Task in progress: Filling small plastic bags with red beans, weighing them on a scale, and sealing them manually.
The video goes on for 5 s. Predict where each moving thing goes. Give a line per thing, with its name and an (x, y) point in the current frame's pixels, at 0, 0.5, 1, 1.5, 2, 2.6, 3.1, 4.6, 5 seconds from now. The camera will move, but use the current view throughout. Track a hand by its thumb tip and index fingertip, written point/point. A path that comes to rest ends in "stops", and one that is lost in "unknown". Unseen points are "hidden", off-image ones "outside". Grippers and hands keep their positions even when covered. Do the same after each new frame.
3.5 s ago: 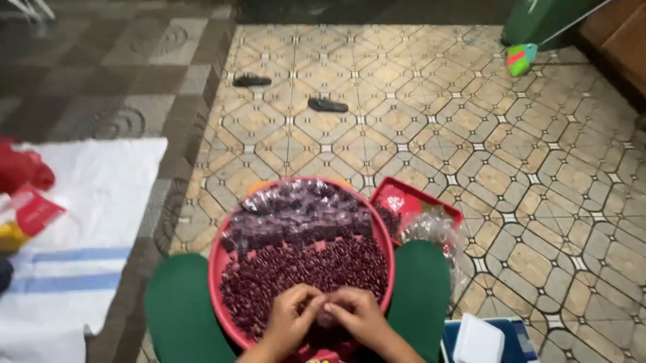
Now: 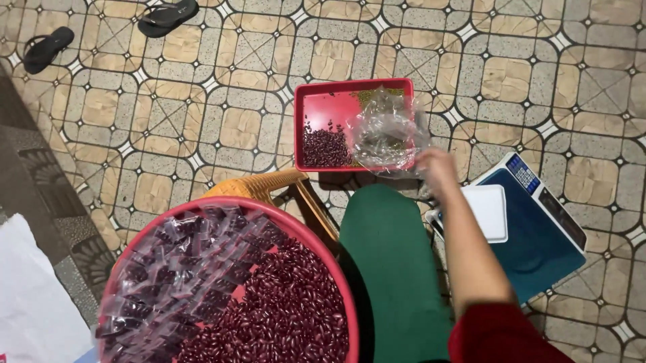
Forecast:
bunch of empty clear zip bags: hidden (398, 142) (446, 172) (346, 261) (215, 251) (200, 260) (210, 258) stops
right hand: (423, 164)/(416, 155) (392, 136)/(393, 134) (477, 169)/(478, 171) (341, 315)/(340, 306) (155, 293)/(151, 294) (150, 302)/(144, 294) outside outside outside

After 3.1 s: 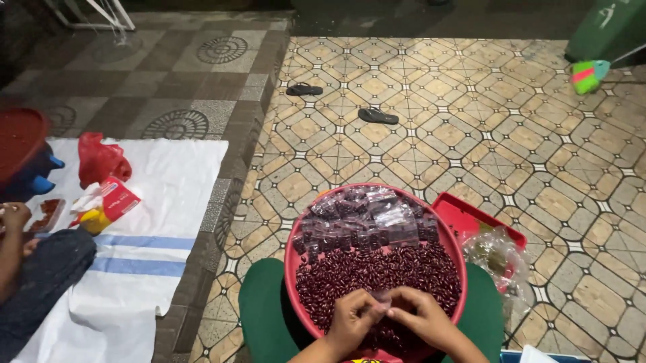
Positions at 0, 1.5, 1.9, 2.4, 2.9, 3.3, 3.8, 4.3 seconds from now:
small clear zip bag: (381, 302) (378, 299) (383, 310) (386, 332) (383, 330) (379, 317) (385, 327) (383, 321)
left hand: (383, 306)/(380, 313) (368, 292)/(367, 299) (380, 305)/(367, 310) (390, 333)/(385, 326) (388, 322)/(369, 322) (390, 330)/(390, 304) (392, 344)/(409, 316) (395, 338)/(396, 317)
right hand: (387, 312)/(382, 300) (386, 310)/(385, 297) (394, 310)/(382, 287) (398, 327)/(395, 326) (395, 338)/(394, 337) (390, 330)/(386, 328) (396, 332)/(387, 335) (396, 326)/(392, 328)

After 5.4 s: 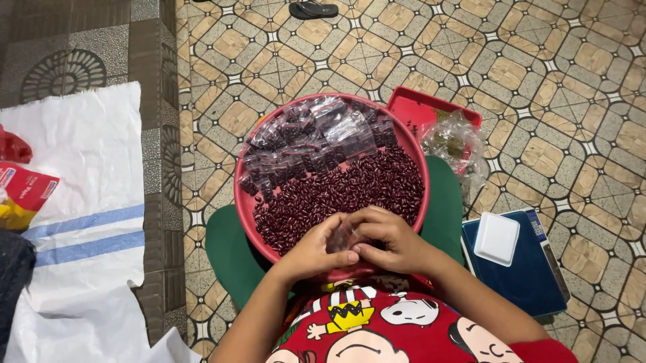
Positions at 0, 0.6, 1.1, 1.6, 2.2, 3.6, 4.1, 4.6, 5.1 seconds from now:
small clear zip bag: (342, 239) (341, 239) (346, 231) (343, 236) (342, 235) (342, 239) (325, 234) (306, 213) (327, 209)
left hand: (358, 261)/(359, 226) (359, 251)/(360, 223) (332, 237)/(335, 242) (364, 255)/(359, 219) (361, 249)/(359, 221) (365, 250)/(361, 225) (330, 221)/(338, 210) (307, 206)/(315, 190) (349, 217)/(329, 192)
right hand: (352, 245)/(348, 246) (354, 242)/(338, 231) (365, 226)/(356, 230) (360, 240)/(352, 240) (355, 241)/(351, 238) (353, 249)/(350, 241) (365, 222)/(361, 211) (344, 223)/(344, 211) (357, 202)/(361, 215)

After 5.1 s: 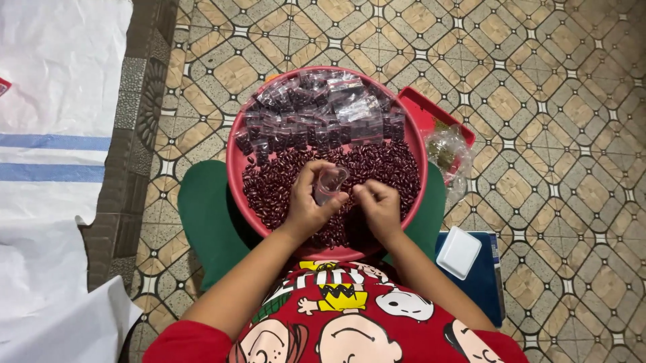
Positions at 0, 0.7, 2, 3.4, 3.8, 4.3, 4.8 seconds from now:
small clear zip bag: (329, 186) (340, 199) (341, 201) (338, 199) stops
left hand: (350, 199)/(334, 170) (356, 213)/(341, 184) (355, 217)/(343, 187) (353, 209)/(340, 183) (352, 207)/(339, 182) (356, 210)/(343, 185) (351, 206)/(340, 181)
right hand: (355, 187)/(356, 201) (388, 171)/(374, 168) (355, 186)/(341, 184) (361, 188)/(356, 183) (354, 201)/(352, 189) (366, 185)/(364, 179) (362, 186)/(363, 179)

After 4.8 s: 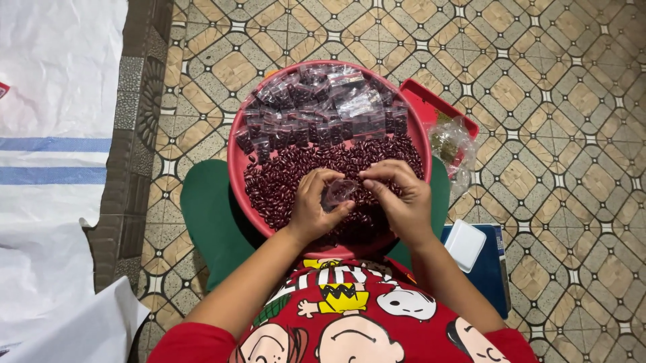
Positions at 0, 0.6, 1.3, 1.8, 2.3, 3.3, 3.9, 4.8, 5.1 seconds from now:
left hand: (353, 202)/(341, 178) (350, 197)/(337, 175) (352, 199)/(339, 177) (352, 202)/(340, 178) (353, 204)/(342, 179) (355, 201)/(345, 181) (354, 204)/(345, 187) (354, 206)/(347, 187) (359, 209)/(349, 189)
right hand: (365, 183)/(366, 175) (371, 180)/(368, 175) (358, 202)/(360, 190) (364, 180)/(364, 175) (344, 197)/(340, 191) (370, 183)/(372, 176) (361, 192)/(362, 191) stops

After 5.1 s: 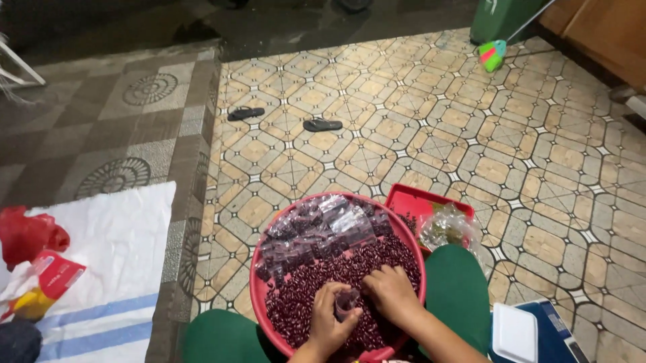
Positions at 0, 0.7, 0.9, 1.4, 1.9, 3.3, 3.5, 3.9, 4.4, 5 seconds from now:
small clear zip bag: (346, 302) (348, 304) (347, 305) (345, 303) (348, 302) (320, 258) (322, 258) (325, 264) (328, 267) (342, 277)
left hand: (360, 308)/(350, 292) (364, 310)/(352, 292) (364, 312)/(351, 294) (361, 309)/(351, 291) (363, 313)/(351, 290) (297, 237)/(324, 226) (299, 237)/(327, 228) (306, 247)/(332, 236) (309, 253)/(337, 240) (337, 268)/(349, 253)
right hand: (367, 289)/(368, 289) (370, 281)/(370, 277) (367, 283)/(366, 276) (366, 291)/(363, 285) (362, 281)/(361, 276) (386, 270)/(386, 264) (387, 270)/(387, 264) (385, 270)/(385, 264) (385, 271)/(385, 265) (393, 262)/(392, 255)

